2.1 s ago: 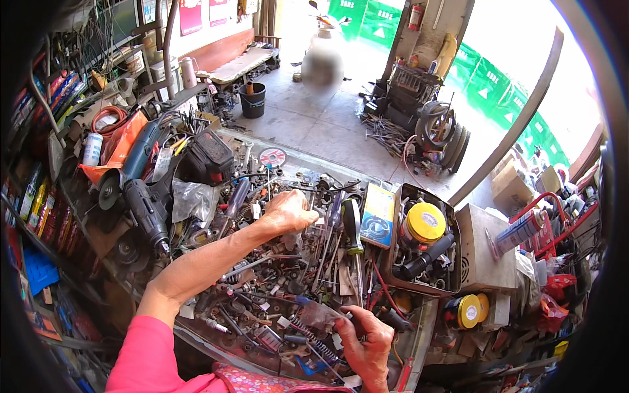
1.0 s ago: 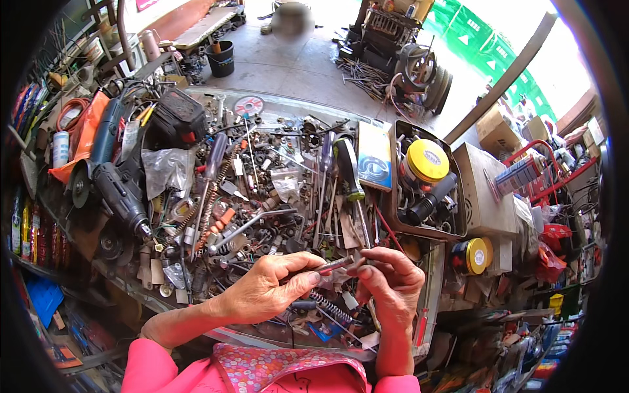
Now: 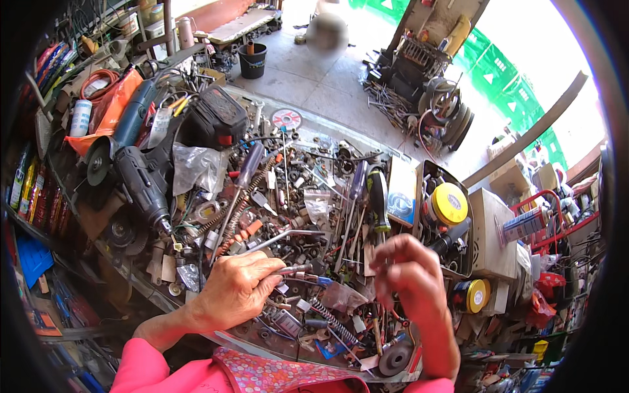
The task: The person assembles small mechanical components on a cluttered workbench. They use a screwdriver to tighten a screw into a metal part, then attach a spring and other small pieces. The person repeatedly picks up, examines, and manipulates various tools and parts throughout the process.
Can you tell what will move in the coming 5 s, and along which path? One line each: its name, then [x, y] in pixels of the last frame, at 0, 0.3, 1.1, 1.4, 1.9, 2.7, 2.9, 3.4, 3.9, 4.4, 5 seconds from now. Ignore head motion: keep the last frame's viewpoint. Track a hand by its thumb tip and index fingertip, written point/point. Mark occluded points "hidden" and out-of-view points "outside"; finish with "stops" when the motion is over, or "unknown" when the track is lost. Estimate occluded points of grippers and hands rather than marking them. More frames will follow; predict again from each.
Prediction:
short steel rod tool: [291, 270] [288, 272] [277, 281] [276, 276] [295, 270] [281, 267] [277, 266] [265, 262] stops
black lock cylinder with metal latch: hidden hidden hidden [337, 137] [325, 212] [300, 218] [276, 229] [272, 310] [285, 343] [287, 334] [287, 332]
left hand: [281, 279]/[282, 267] [278, 281]/[278, 271] [271, 285]/[274, 274] [268, 281]/[270, 270] [284, 274]/[290, 266] [282, 228]/[301, 214] [274, 247]/[278, 221] [287, 342]/[277, 280] [300, 354]/[289, 314] [301, 340]/[289, 304] [300, 346]/[291, 305]
right hand: [393, 262]/[380, 258] [368, 146]/[361, 141] [350, 156]/[343, 150] [337, 149]/[338, 134] [321, 230]/[319, 188] [304, 228]/[296, 204] [301, 267]/[303, 267] [315, 328]/[320, 333] [322, 351]/[321, 351] [324, 345]/[325, 342] [324, 341]/[329, 341]

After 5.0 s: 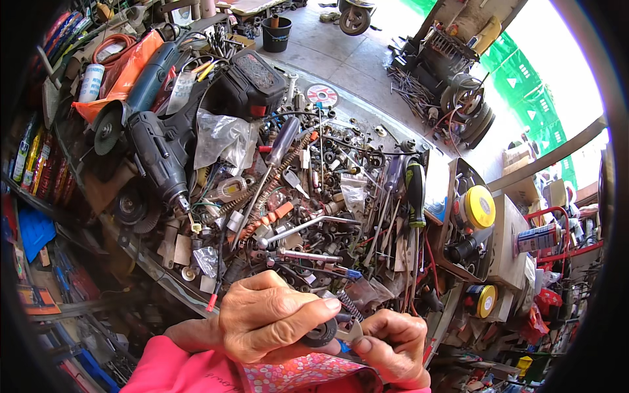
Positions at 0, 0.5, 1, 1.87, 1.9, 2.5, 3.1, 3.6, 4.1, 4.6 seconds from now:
black lock cylinder with metal latch: [319, 331] [290, 298] [295, 272] [307, 262] [307, 264] [305, 277] [313, 297] [313, 302] [317, 307] [318, 305]
key with black head: hidden [358, 264] [355, 221] [370, 295] [367, 292] [361, 294] [370, 306] [374, 308] stops
left hand: [333, 348]/[336, 307] [306, 326]/[290, 266] [285, 288]/[303, 249] [308, 290]/[311, 245] [309, 292]/[311, 245] [314, 304]/[317, 260] [322, 322]/[325, 280] [328, 328]/[333, 277] [322, 331]/[333, 284] [324, 329]/[331, 283]
right hand: [355, 341]/[358, 339] [350, 260]/[360, 259] [340, 228]/[361, 223] [392, 293]/[395, 279] [388, 293]/[391, 279] [370, 294]/[376, 280] [375, 300]/[373, 295] [375, 305]/[378, 303] [366, 317]/[384, 311] [370, 315]/[382, 311]

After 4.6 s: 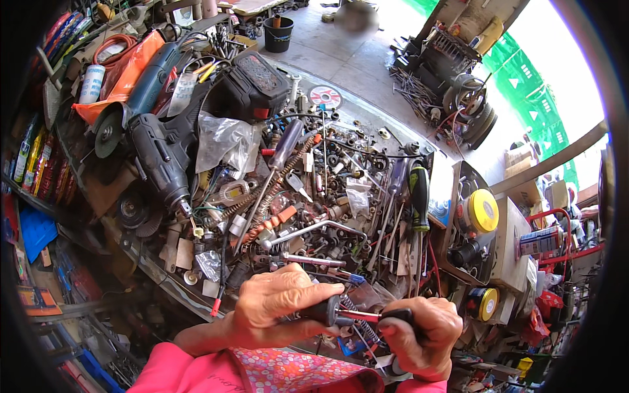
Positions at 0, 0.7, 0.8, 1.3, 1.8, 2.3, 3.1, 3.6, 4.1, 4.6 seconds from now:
black lock cylinder with metal latch: [323, 311] [333, 321] [334, 321] [344, 313] [347, 319] [326, 337] [323, 287] [341, 354] [328, 390] outside
key with black head: [380, 317] [389, 336] [385, 337] [381, 336] [394, 334] [369, 363] [486, 344] [389, 373] outside outside
left hand: [330, 335]/[337, 289] [337, 343]/[353, 302] [334, 342]/[351, 303] [346, 335]/[360, 297] [346, 351]/[359, 303] [314, 369]/[346, 331] [316, 315]/[326, 255] [332, 380]/[364, 340] outside/[351, 375] outside/[345, 391]
right hand: [377, 322]/[388, 318] [397, 340]/[392, 338] [388, 342]/[386, 337] [375, 342]/[391, 332] [396, 344]/[395, 337] [370, 369]/[380, 364] [485, 350]/[470, 340] [387, 377]/[388, 361] outside outside

